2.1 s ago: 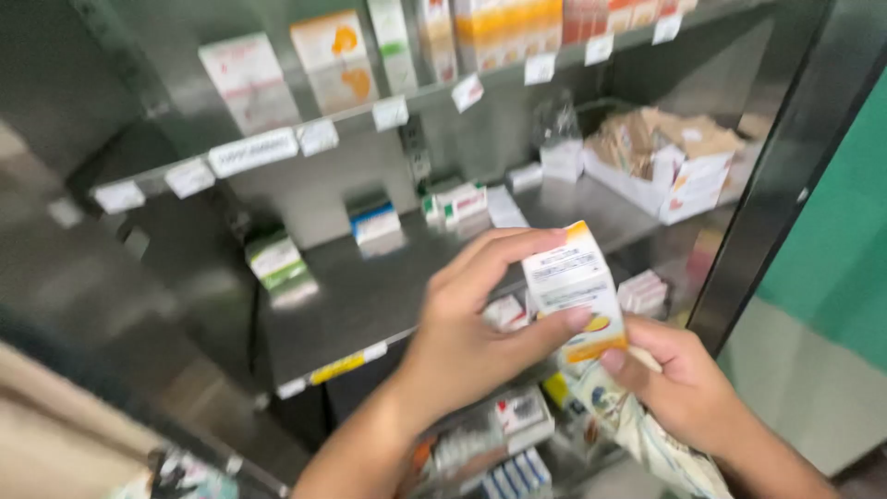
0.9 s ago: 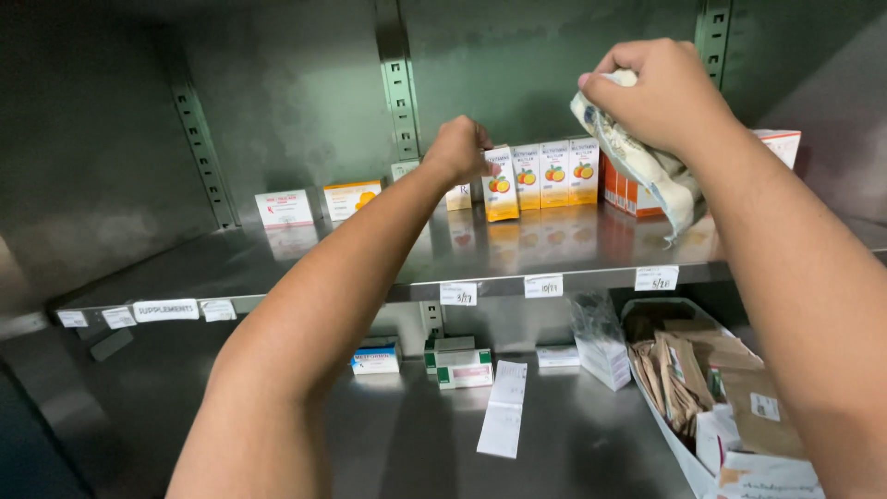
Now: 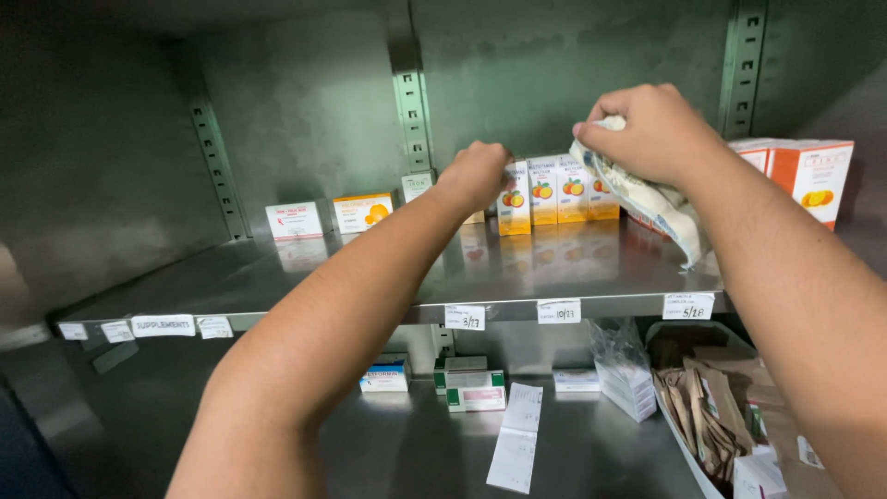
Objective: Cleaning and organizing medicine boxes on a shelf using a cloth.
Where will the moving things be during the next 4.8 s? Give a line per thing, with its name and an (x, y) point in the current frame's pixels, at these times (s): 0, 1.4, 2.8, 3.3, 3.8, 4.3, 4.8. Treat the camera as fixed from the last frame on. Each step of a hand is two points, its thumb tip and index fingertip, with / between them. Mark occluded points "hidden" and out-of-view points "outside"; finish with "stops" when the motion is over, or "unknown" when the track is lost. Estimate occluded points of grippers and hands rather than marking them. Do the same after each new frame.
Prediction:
cream patterned cloth: (646, 194) outside outside outside outside outside outside
left hand: (511, 186)/(509, 180) outside outside outside outside outside outside
right hand: (576, 130)/(589, 145) outside outside outside outside outside outside

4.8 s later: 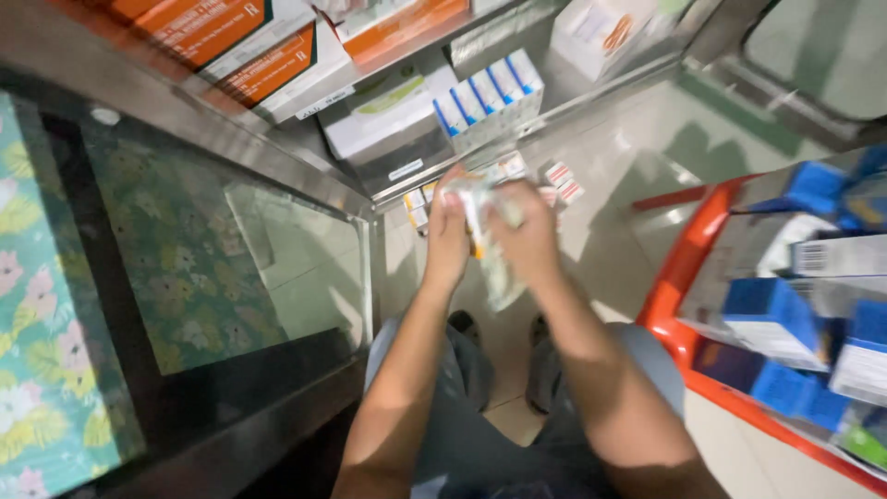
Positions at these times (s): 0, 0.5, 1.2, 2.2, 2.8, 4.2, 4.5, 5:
white and orange multivitamin box: (473, 222) (489, 273) (500, 259) (509, 235) (509, 234) (498, 227) stops
cream patterned cloth: (500, 256) (522, 300) (525, 303) (524, 294) (523, 291) (517, 311) (514, 318) (518, 308)
left hand: (449, 194)/(456, 168) (468, 239)/(483, 212) (488, 224)/(503, 201) (489, 217)/(501, 197) (499, 221)/(513, 199) (477, 200)/(498, 182) (466, 200)/(492, 183) (468, 199)/(495, 179)
right hand: (485, 204)/(491, 192) (506, 239)/(508, 230) (515, 247)/(520, 239) (529, 236)/(535, 229) (521, 234)/(531, 230) (498, 261)/(501, 250) (494, 273)/(494, 267) (507, 258)/(512, 248)

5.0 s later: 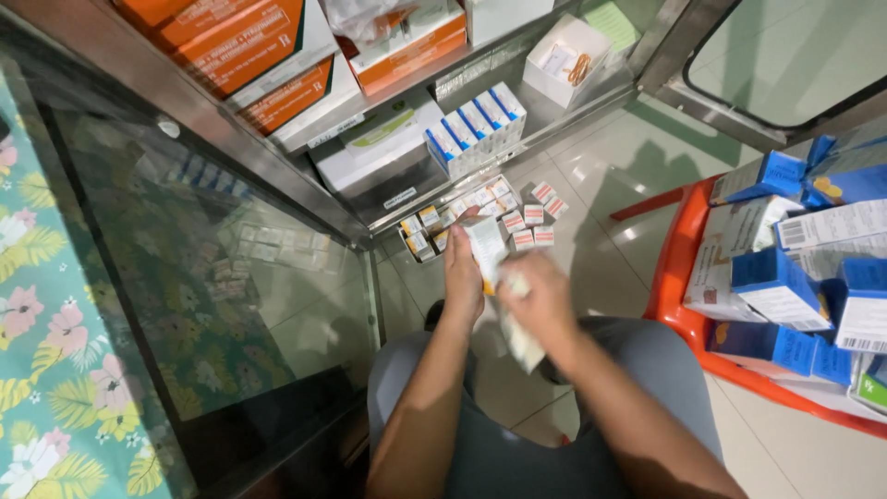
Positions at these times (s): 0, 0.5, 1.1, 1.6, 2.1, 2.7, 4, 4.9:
white and orange multivitamin box: (488, 251) (496, 262) (497, 264) (503, 267) (496, 257) (492, 254) (492, 249) (498, 260)
cream patterned cloth: (518, 326) (527, 317) (527, 310) (527, 296) (518, 309) (518, 311) (514, 307) (523, 320)
left hand: (461, 226)/(482, 206) (474, 229)/(489, 214) (474, 235)/(489, 217) (489, 237)/(503, 220) (486, 240)/(495, 220) (481, 243)/(489, 216) (489, 238)/(497, 218) (475, 233)/(490, 216)
right hand: (501, 279)/(504, 269) (513, 264)/(514, 254) (515, 252)/(519, 244) (517, 241)/(522, 235) (506, 262)/(510, 256) (504, 264)/(512, 255) (503, 251)/(508, 246) (508, 267)/(512, 263)

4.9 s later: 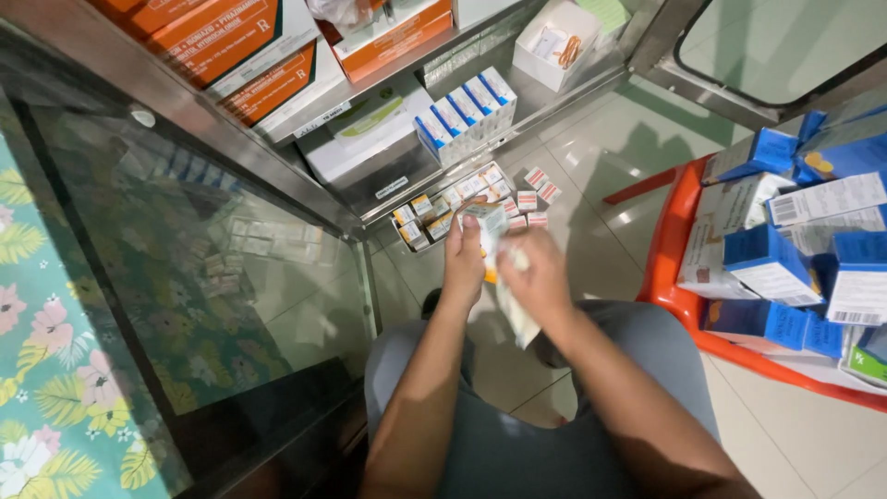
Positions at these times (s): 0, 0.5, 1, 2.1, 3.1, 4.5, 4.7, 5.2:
cream patterned cloth: (517, 302) (510, 311) (517, 309) (529, 308) (508, 328) (522, 312) (532, 302) (525, 311)
left hand: (467, 215)/(483, 199) (458, 208)/(474, 194) (457, 209)/(477, 199) (469, 214)/(470, 214) (430, 224)/(451, 199) (459, 222)/(479, 196) (458, 222)/(487, 222) (461, 220)/(483, 214)
right hand: (501, 250)/(505, 245) (483, 266)/(484, 258) (496, 264)/(499, 253) (513, 254)/(515, 248) (478, 284)/(483, 274) (501, 262)/(506, 251) (514, 249)/(517, 237) (504, 259)/(509, 247)

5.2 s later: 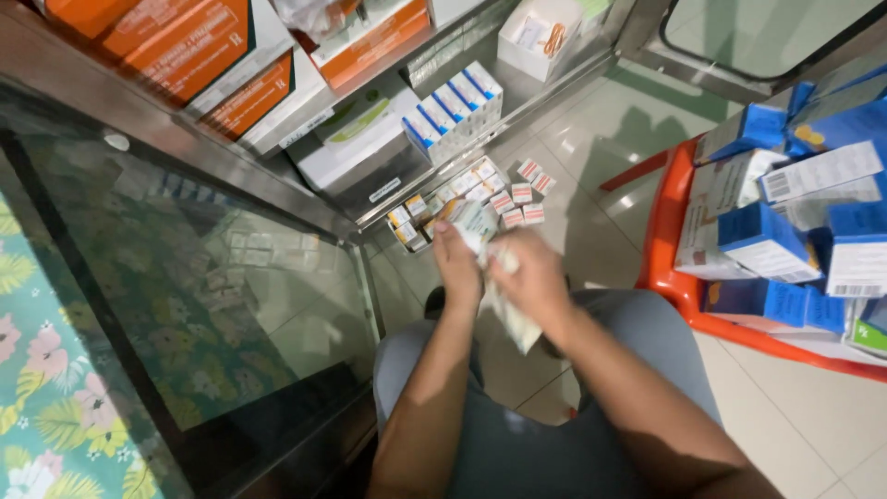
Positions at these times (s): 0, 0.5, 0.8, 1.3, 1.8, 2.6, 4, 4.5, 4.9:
white and orange multivitamin box: (473, 227) (454, 232) (453, 230) (455, 236) (462, 236) (469, 229) (466, 225) stops
cream patterned cloth: (513, 308) (489, 310) (494, 304) (494, 299) (500, 290) (488, 307) (492, 276) (498, 279) (512, 275)
left hand: (442, 221)/(466, 213) (425, 212)/(457, 206) (425, 216)/(461, 213) (428, 222)/(459, 207) (435, 217)/(452, 204) (439, 225)/(457, 207) (441, 226)/(457, 200) (449, 231)/(461, 201) (494, 247)/(451, 190)
right hand: (488, 257)/(493, 245) (468, 267)/(474, 252) (465, 260)/(470, 245) (474, 242)/(476, 232) (475, 237)/(481, 229) (464, 258)/(466, 251) (491, 221)/(497, 213) (487, 220)/(492, 216) (503, 215)/(504, 214)

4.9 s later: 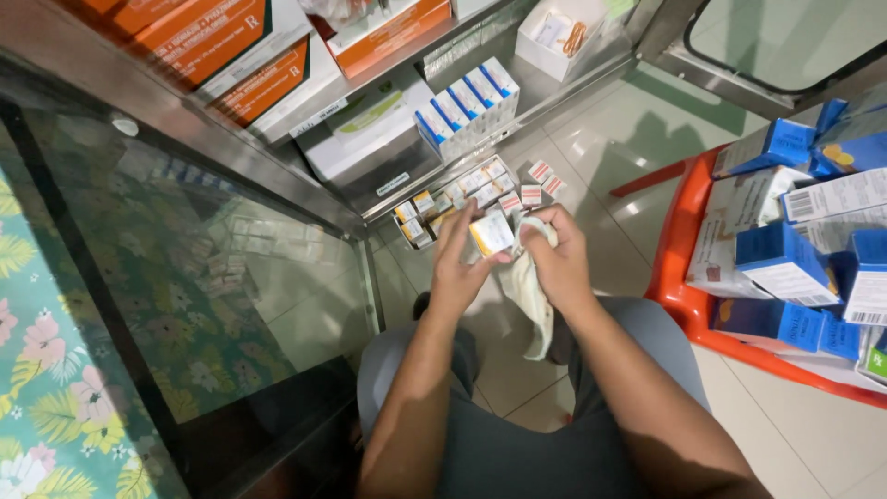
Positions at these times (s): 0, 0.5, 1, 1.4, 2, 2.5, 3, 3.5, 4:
white and orange multivitamin box: (492, 233) (495, 240) (499, 240) (499, 235) (499, 232) (504, 233) (478, 249) (489, 233) (496, 232)
cream patterned cloth: (529, 288) (524, 308) (528, 296) (524, 313) (525, 310) (524, 307) (522, 306) (517, 294) (522, 283)
left hand: (513, 259)/(472, 199) (499, 253)/(497, 224) (511, 244)/(501, 222) (511, 245)/(496, 218) (502, 237)/(491, 218) (509, 241)/(504, 219) (454, 225)/(459, 211) (466, 229)/(482, 213) (479, 231)/(489, 209)
right hand: (524, 227)/(525, 225) (493, 262)/(493, 255) (513, 238)/(518, 226) (503, 260)/(506, 246) (502, 265)/(504, 251) (501, 253)/(503, 246) (503, 252)/(504, 243) (499, 242)/(506, 233) (518, 225)/(522, 220)

